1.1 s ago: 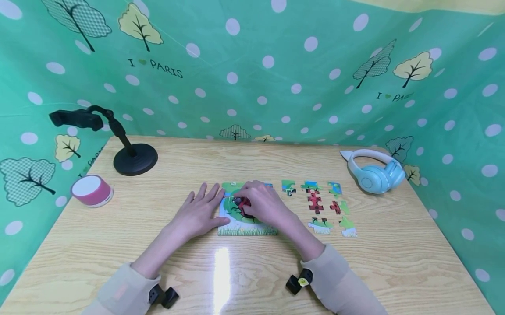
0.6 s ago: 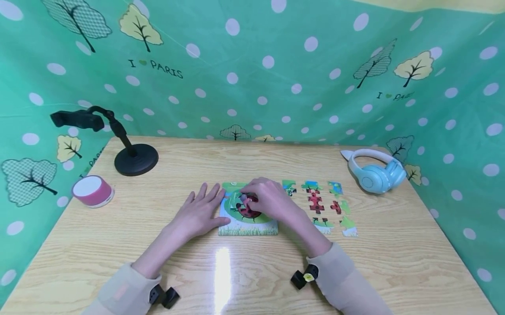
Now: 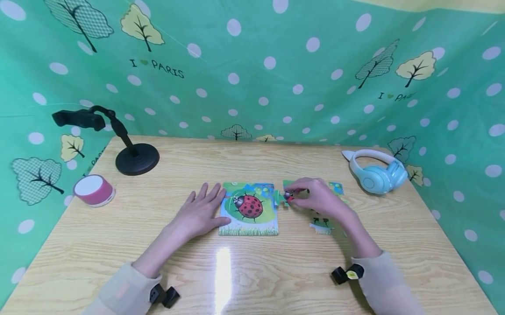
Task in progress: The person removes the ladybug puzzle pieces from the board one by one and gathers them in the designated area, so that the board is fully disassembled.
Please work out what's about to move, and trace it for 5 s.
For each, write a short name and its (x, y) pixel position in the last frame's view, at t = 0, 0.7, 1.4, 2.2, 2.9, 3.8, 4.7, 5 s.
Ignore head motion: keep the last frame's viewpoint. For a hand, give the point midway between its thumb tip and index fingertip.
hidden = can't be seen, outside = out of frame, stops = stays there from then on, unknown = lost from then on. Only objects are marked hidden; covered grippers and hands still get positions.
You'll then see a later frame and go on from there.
ladybug head puzzle piece: (282, 199) (292, 203) stops
right hand: (285, 198) (295, 203) (296, 201) (251, 199) (233, 218) (231, 222) stops

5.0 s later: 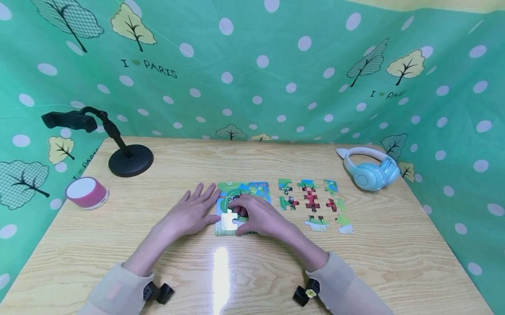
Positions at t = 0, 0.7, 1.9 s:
white grass corner puzzle piece: (229, 221) (228, 223) (290, 223)
right hand: (226, 223) (225, 220) (290, 222)

